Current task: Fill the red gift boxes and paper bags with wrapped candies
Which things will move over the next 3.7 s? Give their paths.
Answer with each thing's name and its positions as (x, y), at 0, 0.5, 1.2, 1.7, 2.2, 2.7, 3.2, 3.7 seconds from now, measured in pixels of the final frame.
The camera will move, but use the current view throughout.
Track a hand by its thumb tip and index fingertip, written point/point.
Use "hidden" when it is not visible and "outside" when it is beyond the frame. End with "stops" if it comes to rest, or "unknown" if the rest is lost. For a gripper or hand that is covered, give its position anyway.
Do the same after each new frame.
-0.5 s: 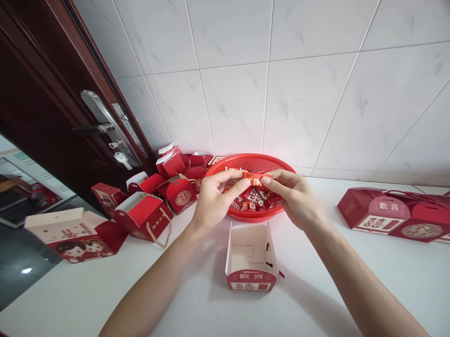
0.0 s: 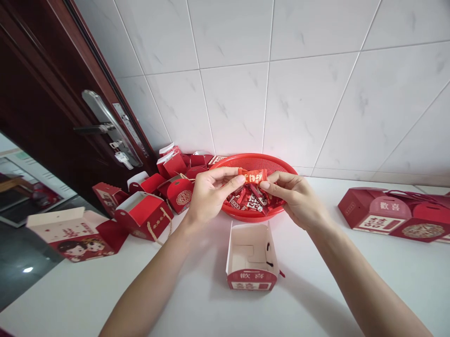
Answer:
bunch of red and orange wrapped candies: (255, 182) (256, 182) (256, 186) (254, 187) (257, 188) (253, 188) (257, 184) (258, 229)
left hand: (250, 177)/(244, 172) (250, 179)/(247, 172) (250, 177)/(250, 180) (254, 184)/(253, 179) (251, 182)/(253, 180) (250, 176)/(250, 183) (251, 182)/(249, 172) (241, 213)/(241, 202)
right hand: (260, 182)/(265, 191) (261, 184)/(264, 191) (260, 183)/(263, 193) (256, 184)/(263, 195) (256, 187)/(260, 192) (260, 182)/(262, 191) (266, 175)/(265, 187) (257, 224)/(260, 229)

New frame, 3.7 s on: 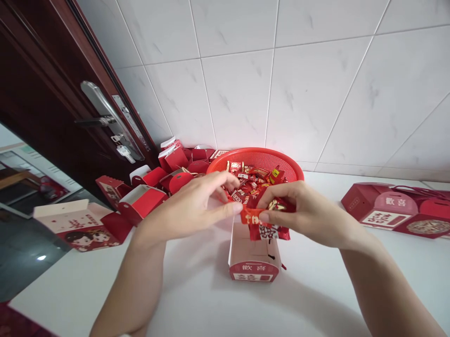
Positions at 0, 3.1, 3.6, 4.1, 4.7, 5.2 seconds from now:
red gift box with white characters: (254, 255) hidden (264, 258) (265, 265) (263, 265) (267, 265)
bunch of red and orange wrapped candies: (260, 223) (258, 261) (260, 252) (260, 252) hidden hidden
right hand: (259, 218)/(262, 223) (283, 259)/(282, 272) (288, 230)/(280, 231) (272, 245)/(262, 256) (281, 279)/(270, 244) (278, 260)/(271, 241)

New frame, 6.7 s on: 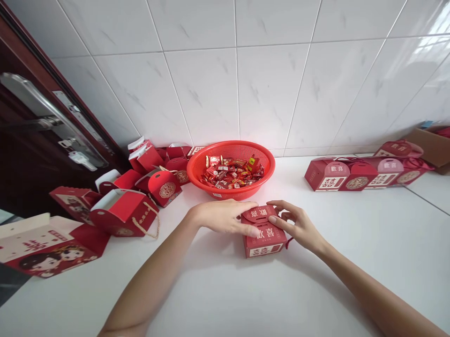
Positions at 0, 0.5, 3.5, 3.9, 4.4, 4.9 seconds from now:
left hand: (261, 232)/(260, 215) (265, 232)/(268, 209) (273, 231)/(274, 227) (160, 188)/(168, 184) unknown
right hand: (269, 215)/(266, 207) (276, 213)/(272, 194) unknown

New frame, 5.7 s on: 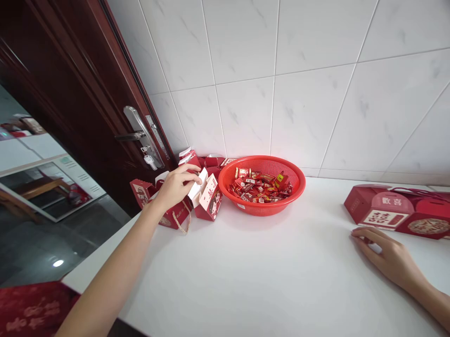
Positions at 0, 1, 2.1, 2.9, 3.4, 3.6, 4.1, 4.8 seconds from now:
red gift box with tan rope handle: (176, 214) (194, 256) (257, 239) (260, 258) (265, 252) (261, 251) (245, 245) (245, 245)
left hand: (194, 179)/(201, 187) (185, 244)/(176, 256) (243, 261)/(248, 230) (249, 289)/(252, 234) (250, 257)/(257, 231) (252, 229)/(256, 221) (252, 191)/(250, 193) (265, 200)/(267, 203)
right hand: (356, 237)/(353, 237) (351, 236)/(348, 236) (277, 233)/(275, 235) (279, 253)/(262, 224) (284, 247)/(268, 216) (281, 246)/(267, 219) (291, 208)/(283, 197) (304, 209)/(297, 201)

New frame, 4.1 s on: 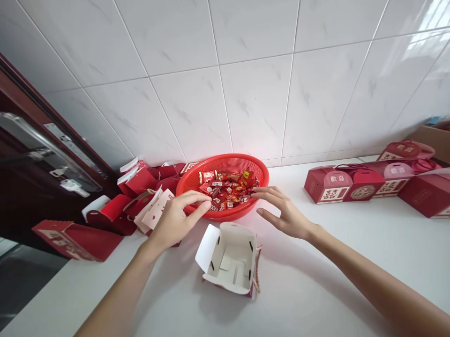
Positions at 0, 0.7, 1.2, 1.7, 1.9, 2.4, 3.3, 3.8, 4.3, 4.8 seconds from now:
red candy packet with gold emblem: hidden hidden hidden hidden hidden hidden (227, 211) (230, 194) (225, 194) hidden
left hand: (212, 203)/(212, 204) (228, 211)/(233, 211) (233, 224)/(243, 203) (240, 197)/(239, 197) (236, 189)/(237, 190) (221, 216)/(216, 203) (230, 198)/(233, 196) (232, 191)/(234, 185) (225, 183)/(225, 185) (225, 212)/(234, 198)
right hand: (257, 211)/(248, 200) (271, 206)/(264, 200) (266, 231)/(257, 231) (254, 246)/(247, 248) (255, 245)/(247, 248) (254, 244)/(248, 248) (254, 240)/(247, 243) (256, 249)/(249, 247) (258, 248)/(252, 249) (258, 244)/(252, 248)

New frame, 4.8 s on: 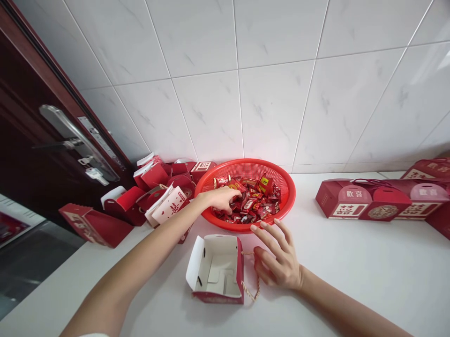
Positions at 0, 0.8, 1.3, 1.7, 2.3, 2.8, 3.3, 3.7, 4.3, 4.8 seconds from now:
red candy packet with gold emblem: hidden hidden (233, 196) (233, 196) (232, 201) (224, 187) hidden hidden hidden hidden
dark red wrapped candy: hidden (236, 192) (238, 178) (236, 178) (239, 180) (245, 176) (247, 172) (248, 170) (249, 168) (249, 166)
brown wrapped chocolate with white lettering: hidden hidden hidden hidden hidden hidden hidden (241, 197) (239, 174) (246, 174)
left hand: (231, 215)/(241, 201) (239, 195)/(241, 192) (242, 183)/(239, 174) (234, 185)/(234, 180) (230, 198)/(232, 189) (220, 187)/(222, 176) (243, 204)/(248, 205) (238, 201)/(242, 201) (238, 180)/(237, 165) (239, 178)/(240, 168)
right hand: (262, 253)/(255, 257) (261, 250)/(254, 253) (247, 186)/(247, 180) (239, 174)/(238, 175) (241, 179)/(241, 181) (246, 180)/(242, 172) (251, 178)/(248, 170) (249, 176)/(251, 169) (248, 173)/(254, 169) (250, 167)/(255, 164)

